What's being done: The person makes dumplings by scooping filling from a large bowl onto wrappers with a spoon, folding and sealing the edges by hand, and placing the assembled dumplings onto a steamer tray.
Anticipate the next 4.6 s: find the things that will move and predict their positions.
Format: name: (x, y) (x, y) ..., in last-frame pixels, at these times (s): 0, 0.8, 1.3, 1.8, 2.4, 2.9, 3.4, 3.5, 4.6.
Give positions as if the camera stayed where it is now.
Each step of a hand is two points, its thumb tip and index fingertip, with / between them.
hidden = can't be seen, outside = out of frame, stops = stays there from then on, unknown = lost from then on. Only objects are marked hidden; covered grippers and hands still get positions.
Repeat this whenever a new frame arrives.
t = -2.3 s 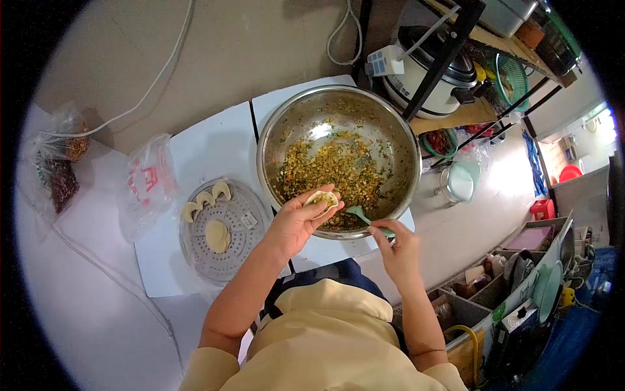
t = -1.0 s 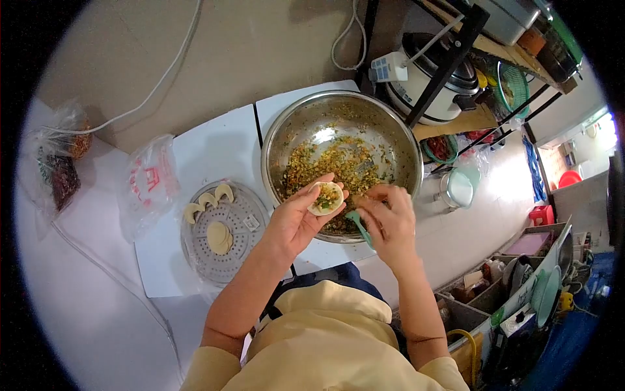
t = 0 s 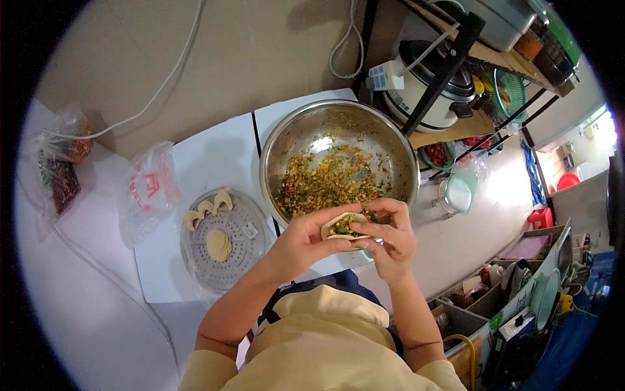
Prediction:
dumpling wrapper with filling: (344, 228) (344, 227) (349, 218) (350, 216) (354, 223) (355, 227) (357, 226) (353, 230) (343, 223)
left hand: (349, 242)/(358, 206) (351, 237)/(360, 210) (349, 227)/(361, 208) (344, 220)/(354, 201) (352, 228)/(361, 207) (357, 230)/(361, 197) (359, 232)/(361, 195) (362, 234)/(362, 196) (358, 230)/(354, 183)
right hand: (353, 245)/(357, 226) (358, 234)/(358, 219) (372, 224)/(380, 218) (367, 216)/(368, 205) (370, 222)/(371, 211) (374, 225)/(375, 216) (373, 230)/(375, 221) (371, 231)/(372, 218) (358, 221)/(358, 214)

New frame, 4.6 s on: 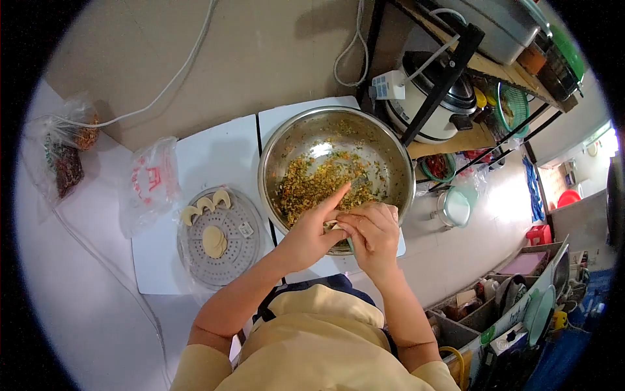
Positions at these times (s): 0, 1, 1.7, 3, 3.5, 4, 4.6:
dumpling wrapper with filling: (333, 226) (345, 219) (344, 227) (331, 256) (282, 245) (243, 246) (220, 260)
left hand: (348, 234)/(347, 188) (354, 230)/(359, 222) (349, 236)/(355, 230) (334, 250)/(344, 251) (278, 250)/(288, 236) (233, 252)/(242, 244) (207, 265)/(212, 253)
right hand: (348, 225)/(348, 218) (356, 218)/(355, 207) (351, 223)/(350, 217) (334, 238)/(333, 236) (281, 238)/(273, 225) (247, 259)/(257, 263) (225, 264)/(230, 265)

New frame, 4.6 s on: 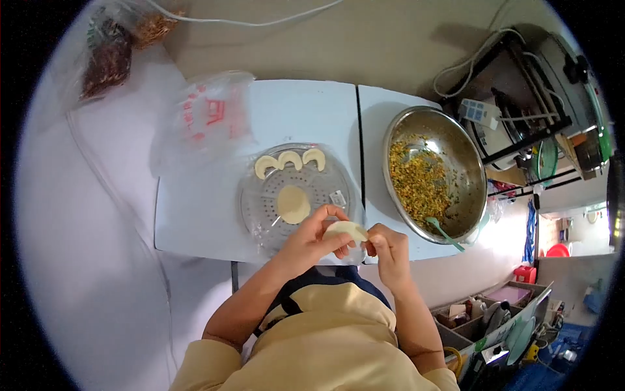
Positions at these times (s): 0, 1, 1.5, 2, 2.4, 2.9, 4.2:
dumpling wrapper with filling: (347, 231) (274, 173) stops
round dumpling wrapper: (292, 203) (292, 203) (292, 203) (292, 203) (292, 203) (297, 206) (317, 209)
left hand: (346, 235)/(348, 221) (270, 179)/(265, 167) (274, 178)/(266, 171) (290, 191)/(281, 192) (291, 190)/(282, 188) (290, 192)/(287, 187) (298, 193)/(308, 185)
right hand: (365, 236)/(362, 238) (369, 240)/(367, 229) (402, 246)/(398, 237) (425, 254)/(420, 246) (427, 257)/(423, 248) (440, 254)/(436, 245) (448, 243)/(450, 233)

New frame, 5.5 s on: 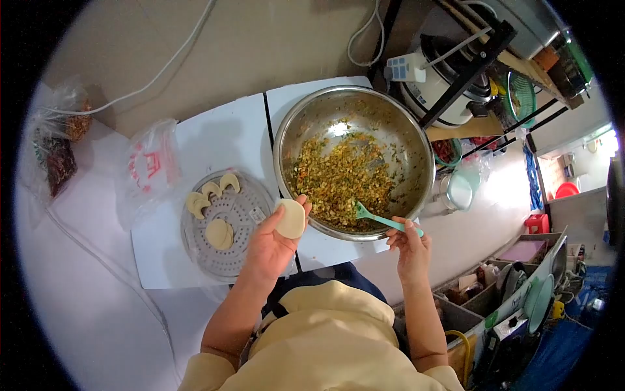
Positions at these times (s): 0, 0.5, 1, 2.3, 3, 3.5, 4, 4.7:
mint green plastic spoon: (383, 220) (396, 218) (355, 215) hidden hidden hidden hidden (391, 230)
round dumpling wrapper: (290, 219) (335, 211) (343, 194) (362, 215) (369, 227) (368, 224) (372, 222) (365, 207)
left hand: (278, 205)/(290, 200) (326, 202)/(342, 197) (330, 184)/(348, 182) (349, 202)/(373, 192) (374, 254)/(379, 202) (375, 239)/(381, 204) (381, 230)/(387, 204) (381, 212)/(367, 171)
right hand: (410, 220)/(395, 219) (425, 227)/(408, 221) (358, 263)/(360, 241) (376, 239)/(375, 231) (380, 242)/(388, 224) (376, 234)/(380, 221) (387, 228)/(393, 214) (401, 208)/(389, 190)

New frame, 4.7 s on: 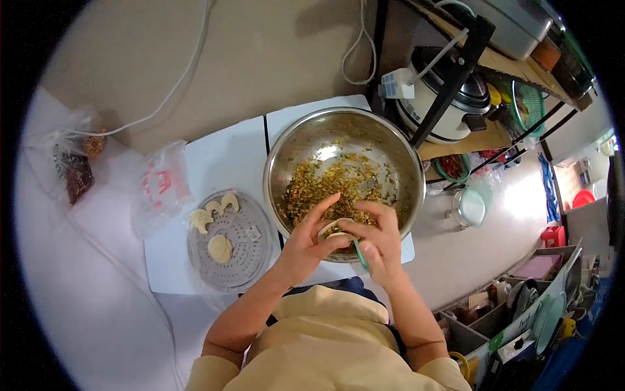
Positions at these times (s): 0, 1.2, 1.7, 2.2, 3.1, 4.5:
left hand: (347, 238)/(337, 197) (344, 247)/(340, 210) (345, 239)/(350, 219) (346, 240)/(350, 226) (333, 235)/(342, 224) (351, 250)/(344, 230)
right hand: (364, 235)/(355, 217) (368, 231)/(366, 217) (354, 237)/(360, 226) (364, 241)/(369, 225) (358, 233)/(360, 225) (355, 236)/(357, 230)

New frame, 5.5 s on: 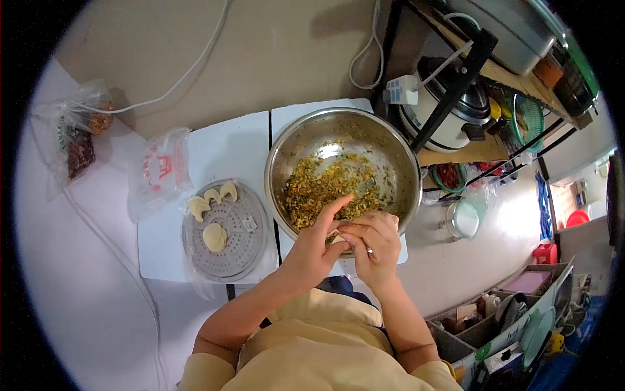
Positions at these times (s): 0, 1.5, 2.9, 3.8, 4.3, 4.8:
round dumpling wrapper: (338, 238) (357, 240) (345, 248) (348, 231) (341, 231) (336, 231)
left hand: (345, 242)/(346, 198) (356, 250)/(362, 234) (351, 241)/(356, 239) (347, 238)/(353, 225) stops
right hand: (349, 235)/(345, 227) (355, 242)/(354, 230) (351, 230)/(348, 225) (359, 216)/(343, 212) (344, 223)/(339, 224) (348, 221)/(340, 212)

